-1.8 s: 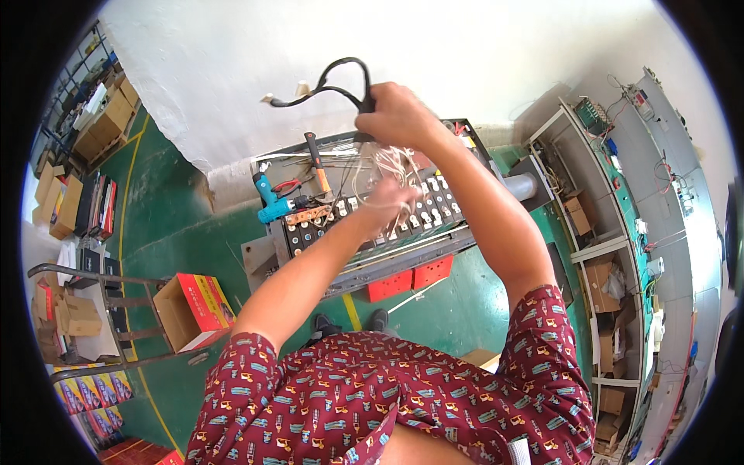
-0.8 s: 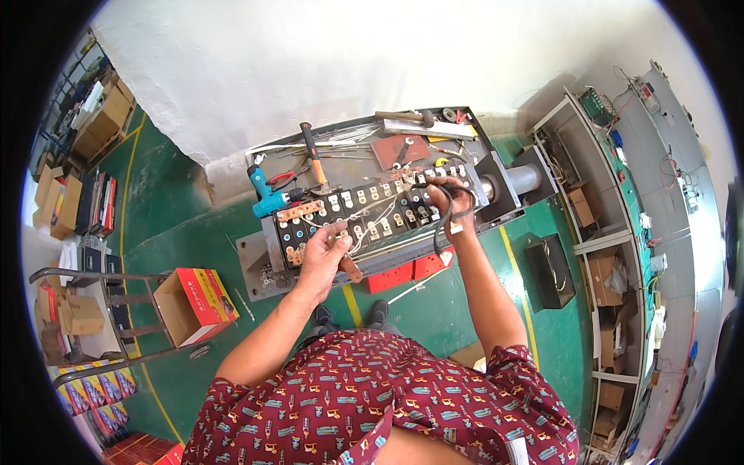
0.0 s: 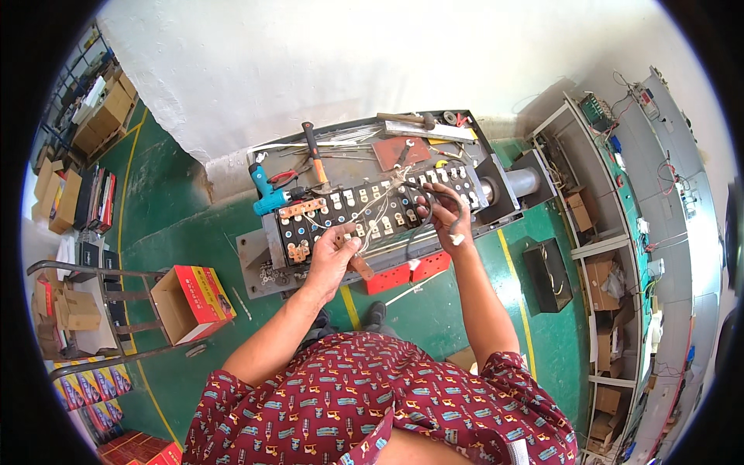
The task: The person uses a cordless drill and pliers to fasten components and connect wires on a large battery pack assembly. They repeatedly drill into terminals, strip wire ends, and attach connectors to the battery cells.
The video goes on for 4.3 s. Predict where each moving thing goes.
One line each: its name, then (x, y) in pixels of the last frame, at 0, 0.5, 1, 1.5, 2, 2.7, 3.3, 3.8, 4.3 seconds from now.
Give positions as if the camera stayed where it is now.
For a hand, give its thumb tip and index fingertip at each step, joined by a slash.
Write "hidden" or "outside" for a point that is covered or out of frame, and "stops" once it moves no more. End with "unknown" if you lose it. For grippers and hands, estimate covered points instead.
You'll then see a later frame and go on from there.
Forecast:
black cable harness with white wires: (409, 186) (409, 194) (413, 206) (405, 197) stops
left hand: (356, 238)/(355, 227) (354, 243)/(352, 230) (354, 247)/(353, 235) (344, 257)/(345, 247) (335, 256)/(340, 243) (341, 256)/(336, 252) (342, 260)/(348, 255) (344, 295)/(340, 296) (325, 232)/(325, 219)
right hand: (432, 203)/(433, 186) (441, 231)/(438, 208) (416, 238)/(424, 228) (428, 231)/(441, 224) (373, 259)/(369, 254) (379, 261)/(374, 256) (386, 261)/(381, 259) (385, 250)/(381, 248) (377, 249)/(373, 246)

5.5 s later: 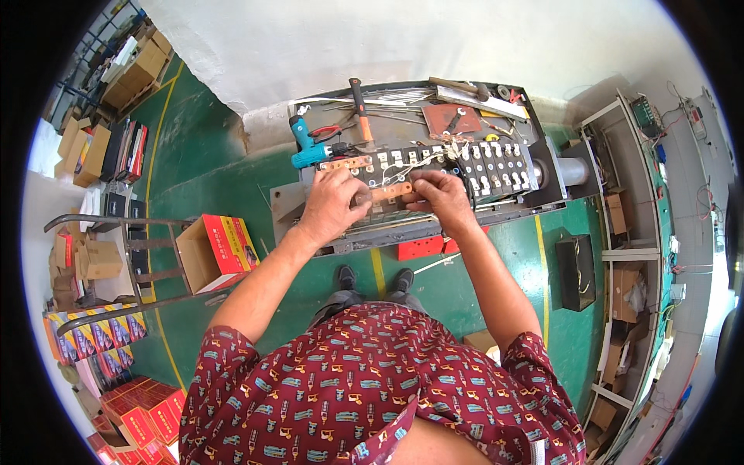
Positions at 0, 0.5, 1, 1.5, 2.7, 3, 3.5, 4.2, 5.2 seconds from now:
left hand: (365, 206)/(364, 194) (366, 213)/(364, 201) (360, 217)/(361, 202) (361, 216)/(361, 202) (276, 184)/(280, 175) (296, 157)/(316, 146) (296, 161)/(297, 156) (303, 237)/(298, 236) (296, 238)/(295, 235)
right hand: (417, 182)/(410, 178) (410, 203)/(408, 191) (410, 203)/(407, 195) (410, 205)/(407, 195) (443, 310)/(441, 310) (390, 331)/(392, 331) (337, 281)/(340, 276) (326, 273)/(327, 269) (324, 261)/(322, 267)

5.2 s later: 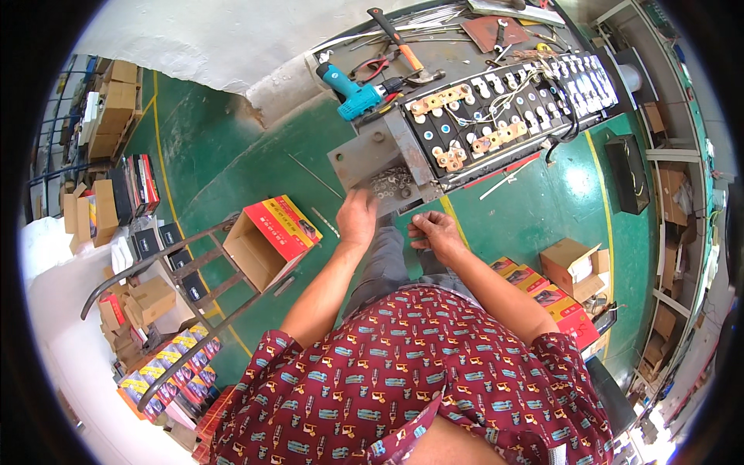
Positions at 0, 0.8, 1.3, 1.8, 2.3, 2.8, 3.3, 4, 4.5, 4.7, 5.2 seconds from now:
small metal bolt with washer: hidden (415, 218) (429, 223) (425, 222) (426, 218) (410, 217) (407, 225) (404, 218) (434, 218) (445, 215) hidden
left hand: (373, 199)/(370, 196) (372, 203)/(368, 199) (371, 199)/(371, 195) (390, 193)/(386, 189) (392, 189)/(388, 186) (405, 216)/(406, 213) (399, 223)/(403, 218) (393, 216)/(391, 211) (428, 219)/(431, 212) (439, 221)/(444, 211) (477, 167)/(480, 158)
right hand: (415, 216)/(414, 223) (416, 223)/(412, 220) (427, 226)/(426, 226) (424, 225)/(422, 224) (427, 219)/(423, 217) (414, 221)/(410, 218) (412, 223)/(411, 224) (414, 221)/(413, 222) (439, 218)/(438, 220) (450, 216)/(447, 216) (497, 176)/(487, 175)

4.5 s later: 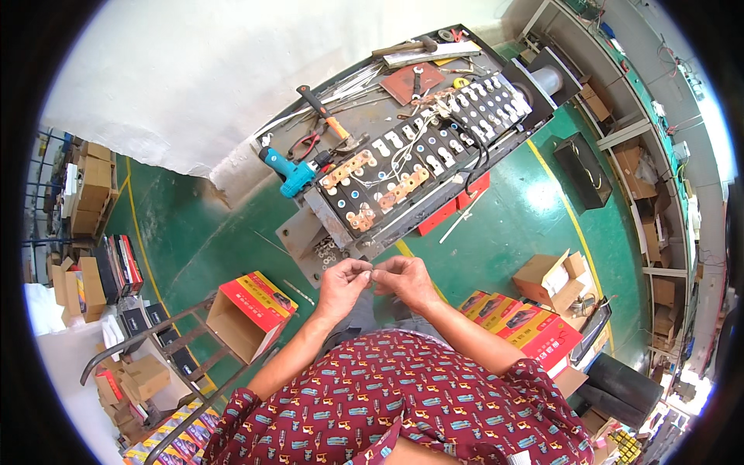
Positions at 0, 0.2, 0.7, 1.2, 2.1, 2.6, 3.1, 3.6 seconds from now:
left hand: (368, 274)/(370, 267) (375, 274)/(378, 264) (388, 220)/(390, 212) (381, 185)/(383, 177) (411, 170)/(412, 166) (413, 174)/(413, 168) (379, 154)/(382, 143) (324, 269)/(320, 267)
right hand: (374, 272)/(375, 273) (381, 268)/(381, 268) (410, 223)/(404, 224) (401, 183)/(415, 197) (398, 185)/(416, 189) (398, 183)/(413, 189) (403, 185)/(419, 187) (411, 242)/(416, 252)

